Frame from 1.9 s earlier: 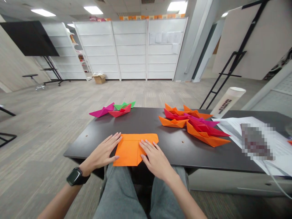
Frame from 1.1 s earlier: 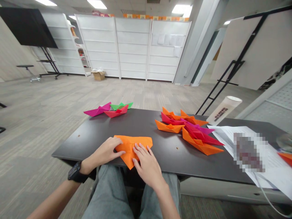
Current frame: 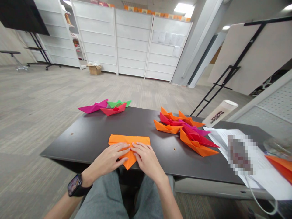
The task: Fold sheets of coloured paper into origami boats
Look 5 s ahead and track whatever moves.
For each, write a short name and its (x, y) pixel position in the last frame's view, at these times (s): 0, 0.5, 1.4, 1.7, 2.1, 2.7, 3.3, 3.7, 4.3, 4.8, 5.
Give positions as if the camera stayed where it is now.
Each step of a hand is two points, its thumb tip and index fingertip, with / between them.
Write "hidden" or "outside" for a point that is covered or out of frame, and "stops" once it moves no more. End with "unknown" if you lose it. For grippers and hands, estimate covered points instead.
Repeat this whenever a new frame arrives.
orange origami paper sheet: (130, 149) (129, 146) (128, 149) (128, 148) (128, 149) (126, 165) (132, 148) (132, 149) (132, 150) (133, 148) (134, 149)
left hand: (127, 159)/(131, 151) (128, 167)/(132, 148) (122, 168)/(128, 149) (124, 149)/(126, 145) (125, 149)/(125, 143) (103, 170)/(112, 166) (115, 142)/(117, 139) (111, 164)/(116, 151) (114, 150)/(113, 146) (126, 149)/(127, 138) (127, 150)/(127, 142)
right hand: (135, 154)/(129, 148) (129, 165)/(130, 147) (132, 162)/(131, 148) (135, 151)/(132, 149) (136, 150)/(135, 143) (148, 173)/(140, 167) (151, 146)/(146, 142) (149, 165)/(146, 150) (151, 155)/(149, 150) (152, 155)/(152, 154) (153, 157)/(151, 154)

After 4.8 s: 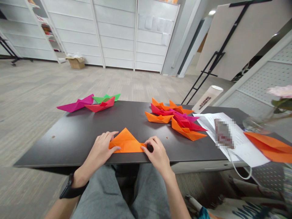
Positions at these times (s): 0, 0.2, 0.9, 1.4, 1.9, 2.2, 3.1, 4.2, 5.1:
orange origami paper sheet: (125, 142) (126, 143) (128, 144) (127, 145) (127, 148) (127, 144) (125, 133) (125, 132) (128, 131)
left hand: (118, 144)/(118, 133) (119, 145)/(118, 137) (118, 144)/(119, 137) (117, 142)/(118, 141) (120, 145)/(119, 144) (122, 138)/(123, 134) (122, 133)/(125, 131) (123, 136)/(127, 131) (111, 136)/(112, 132)
right hand: (145, 146)/(145, 146) (146, 148)/(144, 145) (143, 154)/(144, 158) (144, 149)/(143, 136) (146, 147)/(145, 147) (146, 150)/(143, 151) (141, 143)/(140, 141) (145, 136)/(142, 130) (145, 136)/(142, 141)

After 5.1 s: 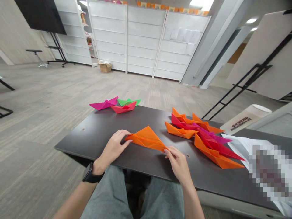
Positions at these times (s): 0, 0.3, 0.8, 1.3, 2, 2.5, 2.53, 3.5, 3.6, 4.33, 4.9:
right hand: (165, 149)/(161, 153) (165, 149)/(161, 154) (164, 150)/(161, 154) (164, 150)/(159, 153) (164, 150)/(160, 153) (164, 150)/(160, 153) (164, 150)/(160, 153) (163, 148)/(160, 146) stops

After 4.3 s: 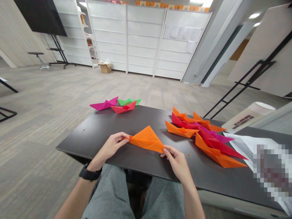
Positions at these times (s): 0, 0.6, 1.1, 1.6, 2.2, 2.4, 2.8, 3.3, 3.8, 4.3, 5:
orange origami paper sheet: (147, 139) (147, 138) (146, 139) (146, 138) (147, 140) (147, 141) (148, 138) (148, 138) (150, 134) (148, 132) (148, 134)
left hand: (129, 139)/(129, 140) (129, 139)/(131, 138) (129, 143)/(127, 139) (129, 143)/(125, 140) (129, 142)/(128, 139) (130, 144)/(130, 140) (130, 141)/(129, 138) (131, 142)/(128, 139) (136, 156)/(138, 142) (151, 124)/(150, 122) (151, 125)/(146, 127)
right hand: (163, 148)/(160, 146) (163, 148)/(160, 146) (162, 149)/(164, 148) (162, 148)/(164, 148) (162, 150)/(163, 149) (161, 152)/(161, 149) (164, 147)/(161, 145) (165, 147)/(162, 148) (168, 147)/(163, 147) (150, 127)/(151, 120) (148, 128)/(145, 117)

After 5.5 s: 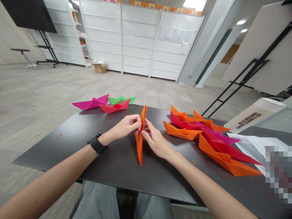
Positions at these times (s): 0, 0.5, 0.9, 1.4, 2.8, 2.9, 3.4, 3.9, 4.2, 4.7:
orange origami paper sheet: (141, 136) (140, 137) (139, 137) (139, 137) (146, 129) (146, 130) (143, 130) (139, 135) stops
left hand: (145, 124)/(138, 128) (144, 124)/(135, 122) (144, 126)/(134, 122) (143, 126)/(134, 122) (137, 125)/(139, 123) (138, 126)/(139, 124) (134, 124)/(139, 121) (129, 134)/(136, 136) (138, 137)/(137, 132) (138, 148)/(139, 126)
right hand: (142, 131)/(141, 116) (143, 132)/(140, 117) (142, 133)/(140, 118) (142, 133)/(140, 118) (152, 131)/(145, 127) (151, 132)/(145, 129) (156, 131)/(149, 127) (150, 137)/(141, 130) (143, 145)/(137, 135) (140, 151)/(138, 136)

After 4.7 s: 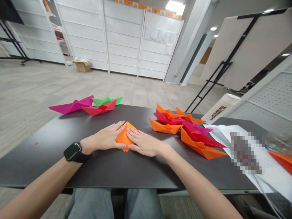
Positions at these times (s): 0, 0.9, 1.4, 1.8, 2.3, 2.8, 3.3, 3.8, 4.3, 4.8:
right hand: (128, 149)/(125, 135) (131, 142)/(132, 135) (130, 149)/(128, 136) (132, 140)/(132, 137) (139, 134)/(133, 135) (138, 136)/(132, 134) (137, 136)/(130, 131) (138, 139)/(135, 133) (140, 137)/(141, 138) (142, 123)/(141, 119)

